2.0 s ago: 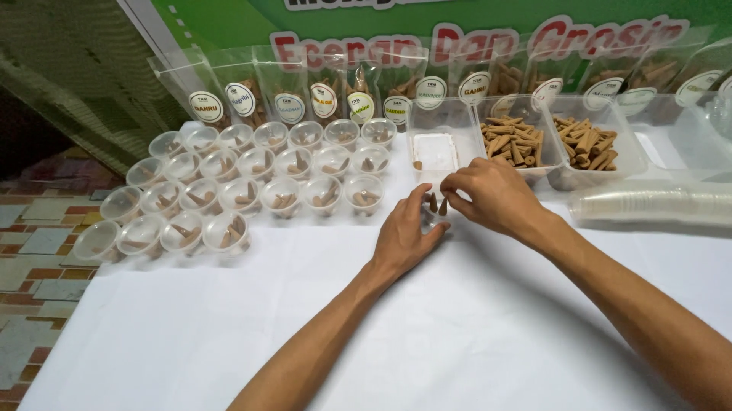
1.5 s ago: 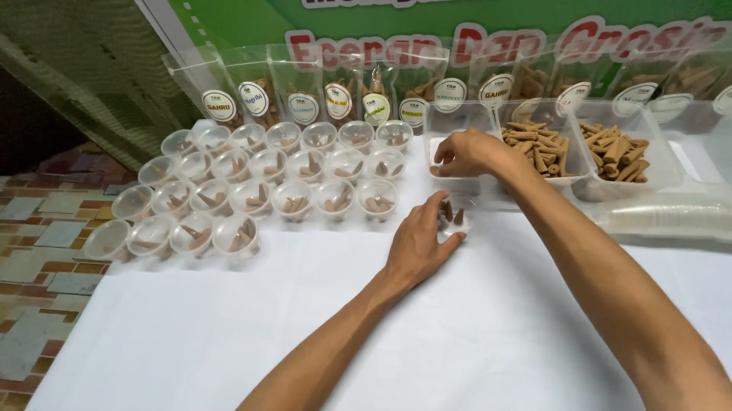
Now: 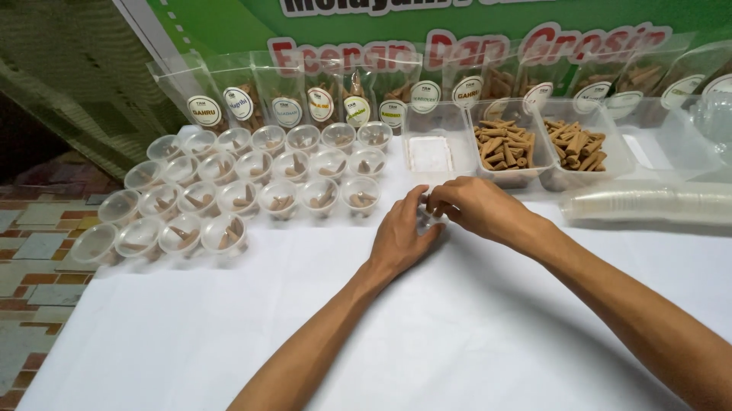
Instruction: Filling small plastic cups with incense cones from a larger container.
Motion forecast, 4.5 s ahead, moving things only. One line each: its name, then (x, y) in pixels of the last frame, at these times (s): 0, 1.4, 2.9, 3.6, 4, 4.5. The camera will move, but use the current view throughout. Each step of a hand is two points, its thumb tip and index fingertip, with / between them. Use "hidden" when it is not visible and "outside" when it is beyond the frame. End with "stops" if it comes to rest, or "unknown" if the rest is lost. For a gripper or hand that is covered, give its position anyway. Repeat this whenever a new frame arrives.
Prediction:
small clear plastic cup: (430, 212) (595, 230) (600, 234) (441, 217) (446, 212) (446, 212)
brown incense cone: hidden (611, 232) (617, 236) (450, 209) stops
left hand: (438, 228)/(425, 188) (604, 254)/(603, 205) (609, 258)/(600, 210) (451, 232)/(436, 192) (458, 228)/(442, 189) (459, 223)/(456, 215)
right hand: (450, 212)/(432, 205) (680, 178)/(671, 168) (727, 148)/(721, 124) (491, 207)/(481, 197) (482, 214)/(478, 201) (483, 213)/(480, 197)

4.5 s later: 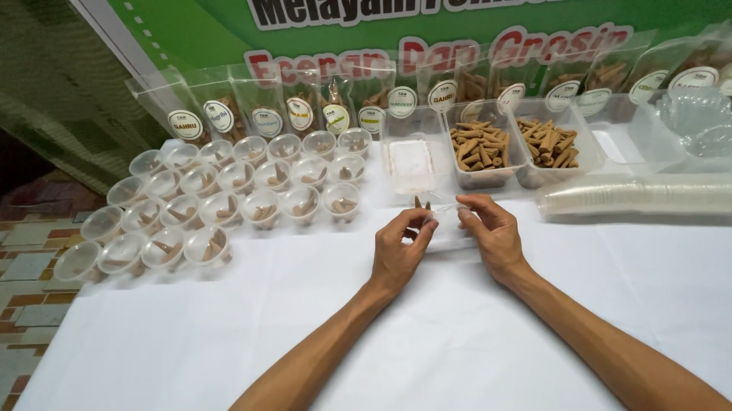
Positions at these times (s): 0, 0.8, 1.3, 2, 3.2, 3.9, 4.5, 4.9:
clear round plastic lid: (447, 223) (447, 241) (447, 240) (445, 247) (443, 241) (442, 238) (443, 242) (446, 235)
right hand: (460, 212)/(456, 196) (453, 223)/(442, 208) (450, 225)/(443, 213) (448, 229)/(438, 218) (442, 228)/(436, 214) (447, 223)/(444, 214) (445, 227)/(436, 215) (453, 219)/(449, 211)

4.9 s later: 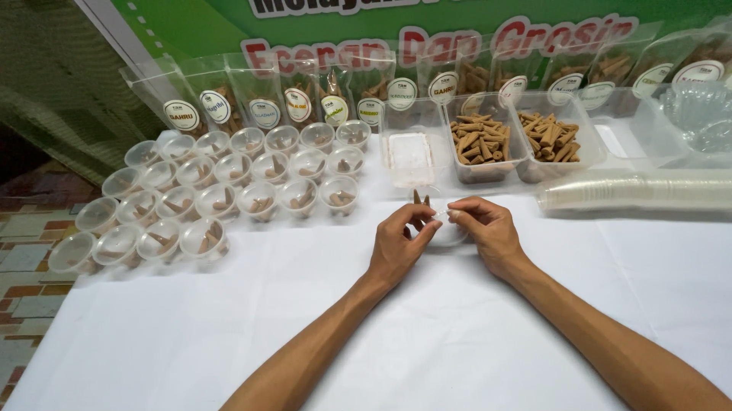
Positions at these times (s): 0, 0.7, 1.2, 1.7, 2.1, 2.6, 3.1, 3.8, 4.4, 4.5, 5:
right hand: (453, 212)/(449, 204) (448, 222)/(437, 211) (449, 217)/(446, 210) (448, 222)/(435, 212) (449, 217)/(443, 208) (447, 219)/(441, 208) (447, 220)/(440, 209) (449, 223)/(437, 213) (449, 218)/(446, 210) (449, 217)/(447, 209) (446, 222)/(437, 211)

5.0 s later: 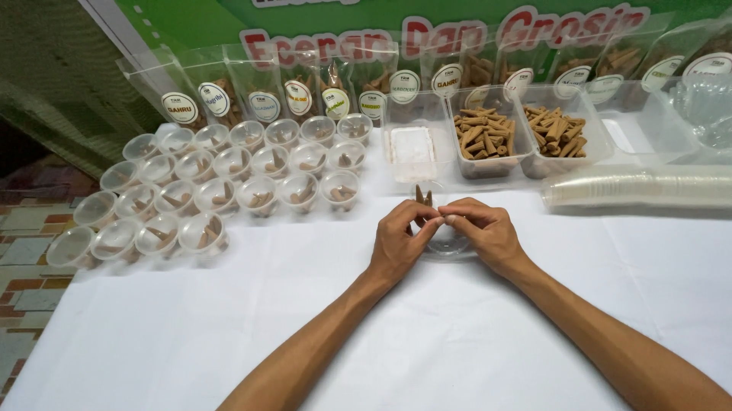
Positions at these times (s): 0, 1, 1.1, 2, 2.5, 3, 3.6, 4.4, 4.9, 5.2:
small clear plastic cup: (424, 201) (424, 201) (424, 201) (424, 201) (422, 207) (428, 214) (426, 218) (425, 219) (437, 210) (438, 210)
clear round plastic lid: (447, 236) (449, 230) (451, 228) (451, 227) (468, 203) (464, 207) (435, 211) (426, 212) (438, 203) (440, 203)
brown incense cone: (429, 198) (429, 198) (429, 198) (429, 198) (428, 201) (438, 212) hidden hidden hidden hidden
left hand: (443, 218)/(439, 215) (445, 220)/(439, 214) (443, 220)/(437, 213) (442, 218)/(435, 212) (436, 219)/(420, 210) (444, 228)/(424, 199) (444, 227)/(419, 199) (439, 222)/(429, 189) stops
right hand: (449, 218)/(440, 207) (450, 214)/(446, 205) (453, 212)/(450, 204) (453, 213)/(449, 202) (487, 187)/(491, 181) (482, 191)/(475, 171) (440, 223)/(428, 198) (437, 224)/(426, 198) (455, 212)/(462, 204) (452, 210)/(466, 204)

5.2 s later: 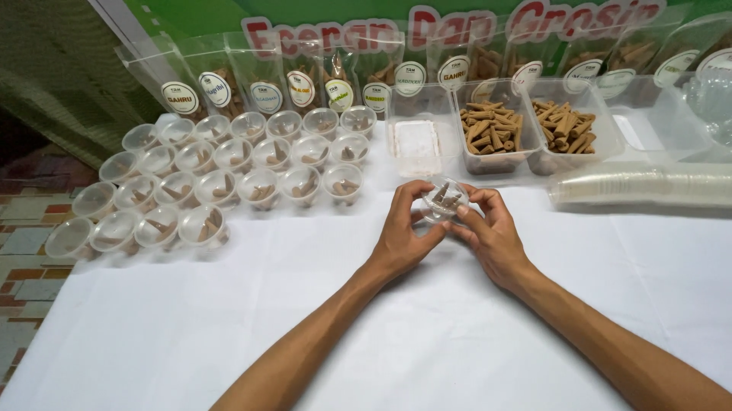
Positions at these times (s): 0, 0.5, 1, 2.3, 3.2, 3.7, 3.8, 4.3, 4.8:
small clear plastic cup: (443, 204) (437, 203) (438, 205) (441, 212) (438, 214) (441, 216) stops
clear round plastic lid: (445, 198) (439, 199) (439, 202) (441, 209) (438, 210) (441, 213) (440, 213) (436, 213) (437, 219)
left hand: (450, 225)/(432, 189) (437, 205)/(421, 181) (435, 206)/(425, 179) (428, 202)/(433, 184) (423, 195)/(433, 184) (437, 209)/(440, 186) (435, 209)/(439, 185) (424, 195)/(432, 188) (426, 199)/(441, 193)
right hand: (457, 205)/(471, 199) (447, 215)/(461, 201) (443, 226)/(454, 195) (444, 227)/(455, 199) (443, 226)/(454, 208) (439, 234)/(448, 200) (439, 233)/(448, 199) (444, 226)/(452, 212) (439, 238)/(447, 205)

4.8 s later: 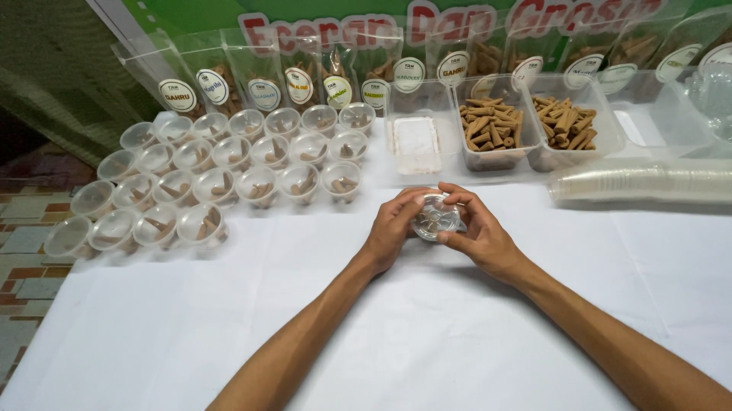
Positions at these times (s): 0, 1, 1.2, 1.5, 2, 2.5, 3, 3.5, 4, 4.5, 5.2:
left hand: (424, 197)/(439, 191) (424, 196)/(439, 193) (427, 199)/(441, 188) (418, 195)/(428, 187) (424, 196)/(439, 193) (417, 199)/(428, 182) (416, 192)/(433, 194) (430, 205)/(441, 188) (412, 183)/(438, 187) (421, 190)/(434, 182) (428, 194)/(435, 193)
right hand: (438, 236)/(446, 203) (434, 243)/(441, 211) (432, 238)/(439, 206) (440, 225)/(445, 213) (433, 239)/(440, 209) (433, 238)/(441, 206) (434, 236)/(440, 212) (436, 233)/(442, 199) (450, 218)/(445, 203) stops

